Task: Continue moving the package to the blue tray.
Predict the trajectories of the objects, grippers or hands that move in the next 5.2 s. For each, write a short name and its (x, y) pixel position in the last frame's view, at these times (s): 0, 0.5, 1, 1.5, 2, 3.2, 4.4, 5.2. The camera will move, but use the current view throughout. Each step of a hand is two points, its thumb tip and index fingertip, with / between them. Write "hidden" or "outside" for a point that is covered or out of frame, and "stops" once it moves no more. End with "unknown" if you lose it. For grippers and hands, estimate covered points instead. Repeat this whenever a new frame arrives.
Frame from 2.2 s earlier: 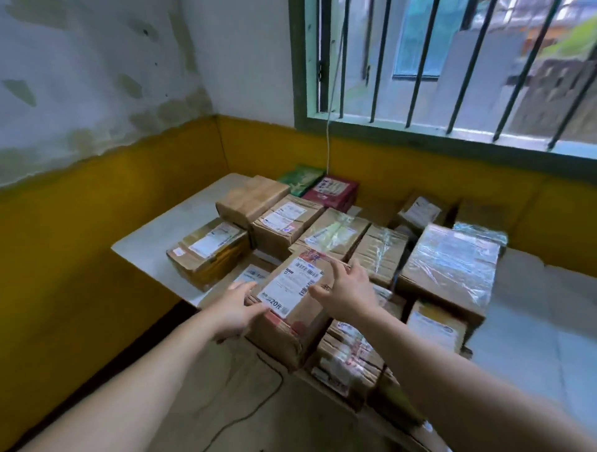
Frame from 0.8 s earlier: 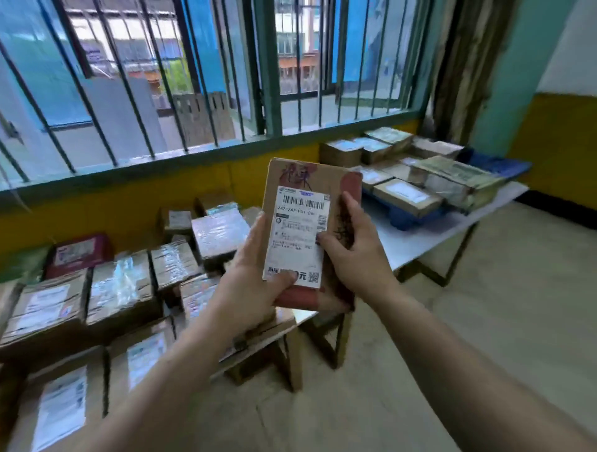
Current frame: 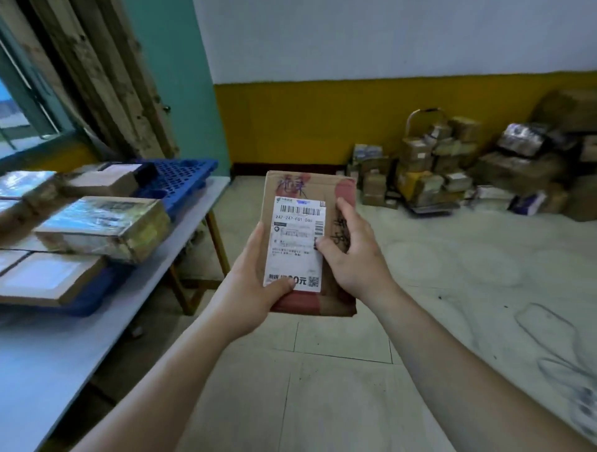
cardboard box with red print and white label: (309, 242) (290, 160) (256, 135) (177, 140) (151, 178) (140, 187) stops
left hand: (294, 273)/(259, 211) (275, 175)/(256, 134) (251, 144)/(239, 115) (178, 147)/(157, 120) (140, 170)/(111, 169) (54, 246)/outside unknown
right hand: (318, 233)/(338, 193) (294, 154)/(310, 130) (258, 131)/(267, 113) (176, 136)/(175, 121) (145, 170)/(134, 163) (31, 232)/(6, 225) outside unknown

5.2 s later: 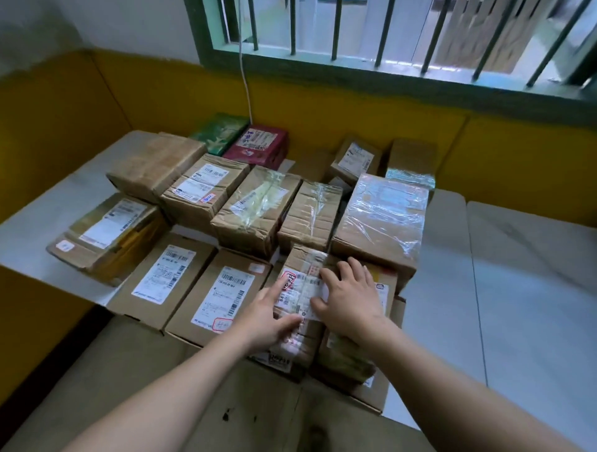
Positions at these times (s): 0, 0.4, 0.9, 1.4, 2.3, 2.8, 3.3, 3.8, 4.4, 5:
small cardboard box with red-and-white tape: (298, 303) (292, 301) (283, 317) hidden hidden hidden hidden hidden outside outside
left hand: (301, 314)/(288, 271) (294, 313)/(284, 271) (281, 336)/(284, 256) unknown
right hand: (311, 291)/(319, 260) (298, 286)/(316, 261) (325, 292)/(382, 256) unknown

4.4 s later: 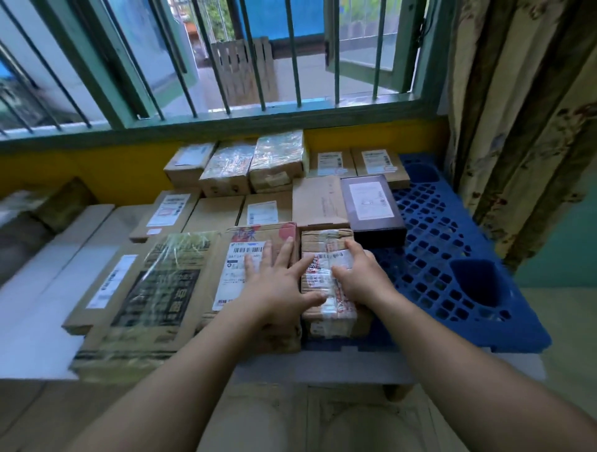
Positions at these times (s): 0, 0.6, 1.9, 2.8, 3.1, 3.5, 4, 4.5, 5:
left hand: (325, 291)/(314, 247) (87, 297)/(89, 253) outside outside outside outside unknown
right hand: (334, 262)/(345, 236) (106, 250)/(139, 221) outside outside outside outside unknown

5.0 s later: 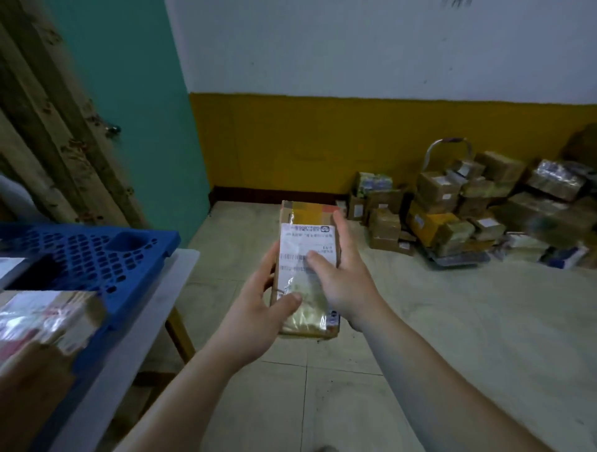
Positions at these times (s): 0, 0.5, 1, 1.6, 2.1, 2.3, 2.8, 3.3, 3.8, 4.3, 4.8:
narrow box with yellow tape: (308, 270) (208, 191) (97, 224) (72, 247) (68, 225) (68, 225) hidden hidden hidden hidden hidden
left hand: (300, 291)/(285, 237) (206, 206)/(176, 171) (90, 239)/(53, 226) (66, 274)/(22, 279) outside outside unknown
right hand: (307, 247)/(334, 203) (202, 186)/(210, 149) (94, 240)/(80, 206) (50, 275)/(24, 258) outside outside unknown

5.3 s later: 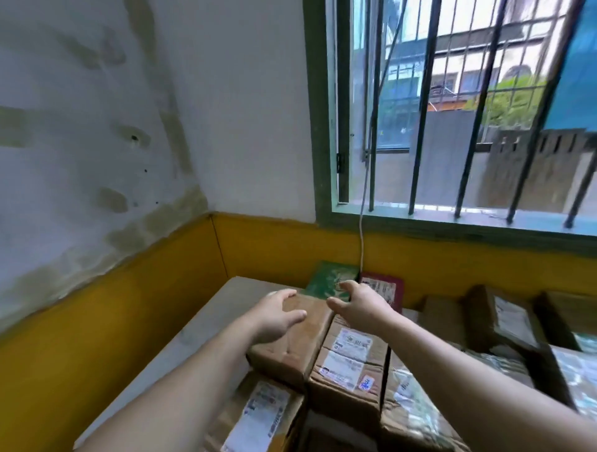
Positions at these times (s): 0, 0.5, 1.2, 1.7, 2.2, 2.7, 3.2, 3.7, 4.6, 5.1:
green plastic-wrapped box: (330, 280) (330, 280) (329, 288) (327, 257) (337, 238) outside hidden hidden hidden hidden
left hand: (307, 307)/(297, 285) (312, 272)/(308, 260) (321, 289)/(319, 270) (319, 259)/(315, 238) (330, 250)/(315, 207) outside unknown
right hand: (325, 296)/(339, 282) (328, 266)/(344, 262) (332, 274)/(347, 265) (330, 242)/(346, 229) (351, 234)/(381, 195) unknown

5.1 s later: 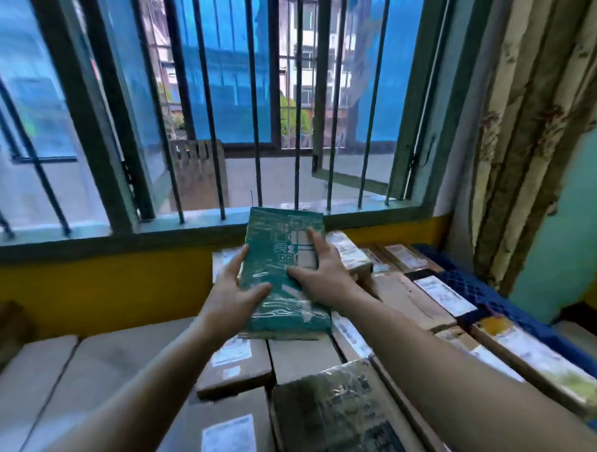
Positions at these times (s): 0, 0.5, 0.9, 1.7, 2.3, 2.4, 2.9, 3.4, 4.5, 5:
green plastic-wrapped box: (285, 272) (240, 251) (236, 247) (212, 259) hidden hidden hidden hidden hidden hidden
left hand: (270, 283)/(252, 242) (231, 266)/(215, 245) (224, 264)/(209, 243) outside unknown
right hand: (286, 266)/(303, 227) (235, 251)/(245, 234) (229, 247)/(239, 229) outside/(44, 270) unknown

